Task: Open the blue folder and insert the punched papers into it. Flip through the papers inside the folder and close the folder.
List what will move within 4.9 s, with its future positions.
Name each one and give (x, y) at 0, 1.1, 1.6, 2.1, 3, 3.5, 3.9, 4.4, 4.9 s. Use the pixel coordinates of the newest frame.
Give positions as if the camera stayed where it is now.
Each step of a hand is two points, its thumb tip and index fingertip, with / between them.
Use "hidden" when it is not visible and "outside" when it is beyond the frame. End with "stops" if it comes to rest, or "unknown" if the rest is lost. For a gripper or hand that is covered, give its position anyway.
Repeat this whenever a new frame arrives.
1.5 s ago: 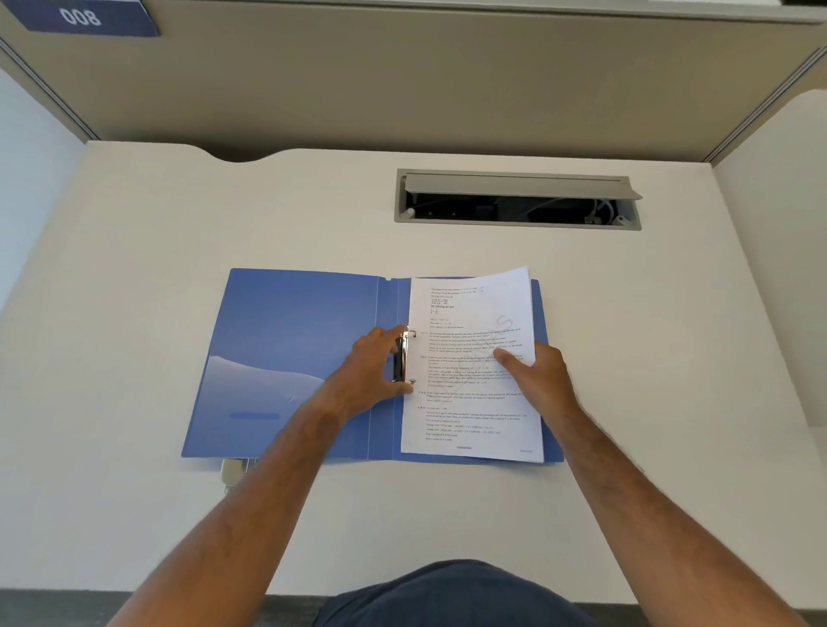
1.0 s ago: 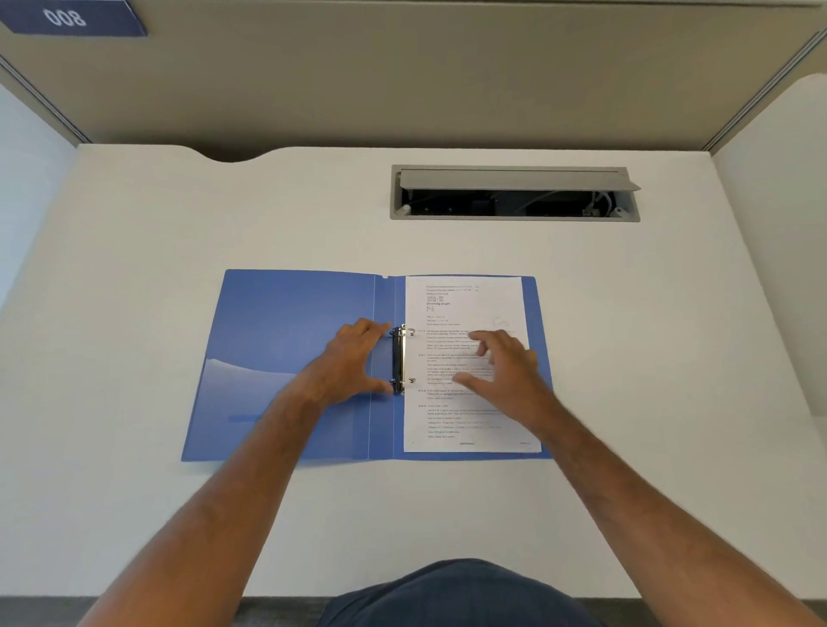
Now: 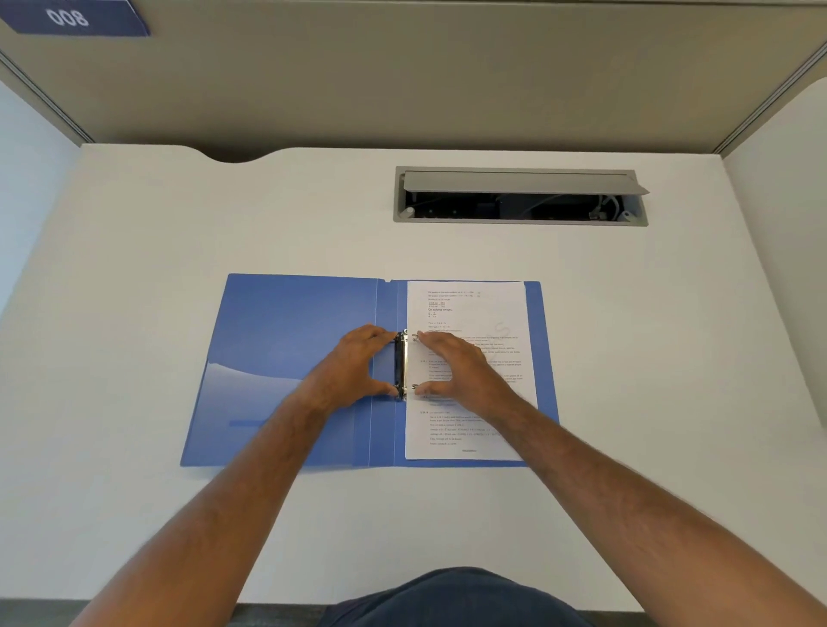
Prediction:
blue ring binder folder: (375, 372) (378, 373) (394, 383) (446, 403) (470, 398) stops
stack of punched printed papers: (469, 368) (469, 368) (489, 380) (541, 402) (560, 391) (555, 388) (558, 389) (540, 388) (517, 389)
left hand: (400, 388)/(392, 331) (407, 390)/(400, 330) (425, 398)/(416, 338) (477, 423)/(468, 362) (482, 411)/(465, 347) (425, 409)/(401, 352) (389, 396)/(371, 355) (380, 405)/(356, 365) (379, 405)/(356, 364)
right hand: (413, 394)/(421, 336) (413, 388)/(418, 331) (457, 401)/(472, 358) (510, 425)/(530, 386) (577, 467)/(637, 444) (570, 465)/(616, 431) (545, 457)/(587, 420) (486, 469)/(517, 418) (451, 491)/(483, 430)

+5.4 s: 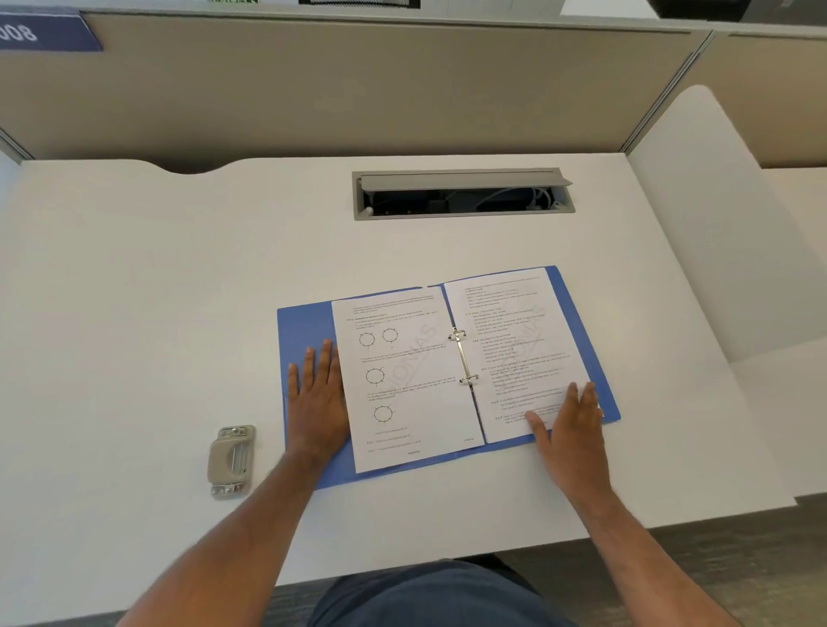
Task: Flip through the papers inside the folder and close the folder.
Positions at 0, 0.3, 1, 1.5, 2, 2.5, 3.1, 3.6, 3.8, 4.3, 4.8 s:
left hand: (358, 390)/(334, 349) (328, 380)/(317, 350) stops
right hand: (530, 416)/(575, 385) (529, 415)/(574, 386) (522, 413)/(560, 374) (492, 398)/(509, 361) (444, 413)/(460, 366) (487, 414)/(507, 379) (528, 415)/(570, 384) (512, 409)/(543, 376) (495, 402)/(517, 375) (465, 408)/(474, 370) (455, 418)/(470, 372)

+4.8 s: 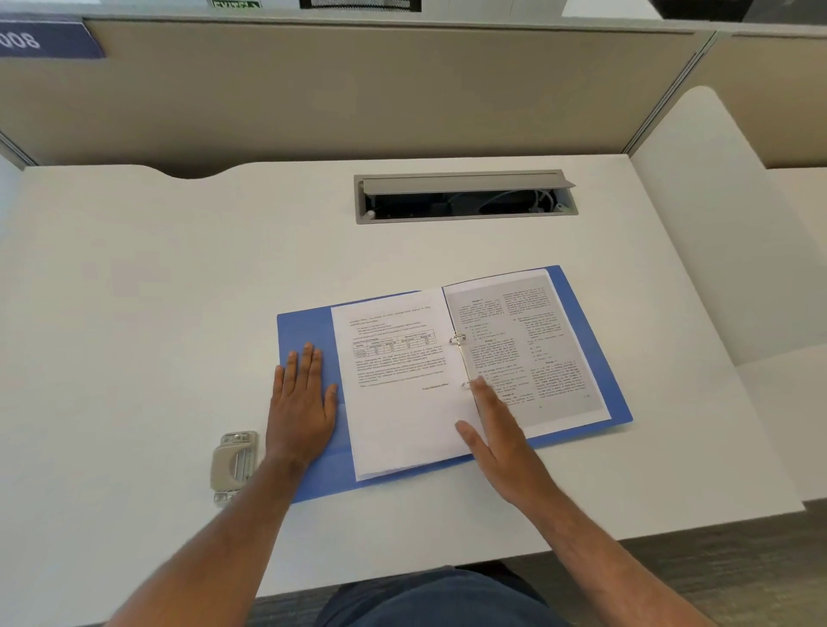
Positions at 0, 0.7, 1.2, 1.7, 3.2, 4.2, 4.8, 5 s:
stack of punched printed papers: (465, 368) (465, 368) (466, 368) (457, 362) (404, 384) (407, 386) (421, 373) (424, 366)
left hand: (329, 386)/(312, 354) (329, 386)/(311, 354) (329, 386)/(311, 354) (330, 387)/(312, 354) (362, 407)/(353, 389) (380, 356)/(381, 369) (413, 363)/(405, 349) (426, 351)/(414, 338)
right hand: (458, 424)/(474, 377) (532, 417)/(575, 390) (531, 413)/(570, 367) (494, 406)/(515, 367) (467, 432)/(472, 400) (471, 435)/(474, 396) (479, 426)/(479, 394) (471, 427)/(469, 397)

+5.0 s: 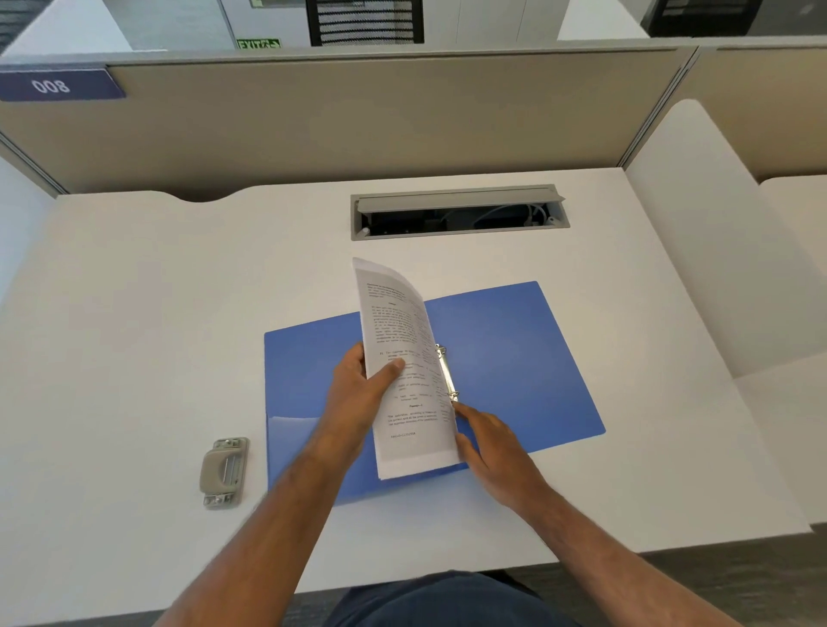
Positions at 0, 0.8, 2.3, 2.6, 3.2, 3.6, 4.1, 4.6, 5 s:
blue ring binder folder: (428, 388) (410, 391) stops
stack of punched printed papers: (406, 375) (475, 368) (487, 377) stops
left hand: (401, 359)/(392, 347) (490, 349)/(481, 335) (436, 413)/(405, 350) (428, 413)/(401, 349) (433, 416)/(418, 339) (444, 414)/(438, 340) (446, 417)/(431, 344) (444, 412)/(429, 346) (444, 404)/(430, 349)
right hand: (450, 436)/(452, 406) (505, 405)/(488, 403) (477, 416)/(492, 371) (473, 415)/(488, 368) (472, 416)/(489, 368) (471, 417)/(488, 369) (449, 425)/(441, 383) (456, 411)/(439, 377) (458, 405)/(439, 368)

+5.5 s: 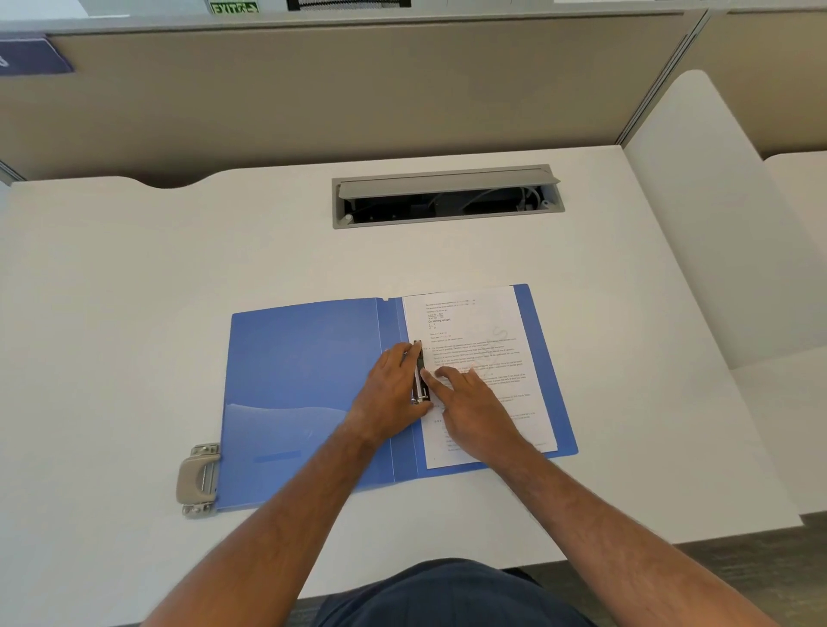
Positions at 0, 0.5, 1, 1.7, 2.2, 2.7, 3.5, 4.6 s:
blue ring binder folder: (389, 390) (389, 390) (397, 393) (412, 408) (468, 372) (490, 371) (480, 376) (392, 398)
left hand: (433, 399)/(417, 342) (320, 387)/(287, 363) (264, 379)/(226, 372) (298, 327)/(266, 285) (476, 421)/(464, 369) (451, 437)/(438, 391) (427, 418)/(395, 379) (343, 418)/(319, 378)
right hand: (443, 408)/(429, 369) (472, 402)/(485, 361) stops

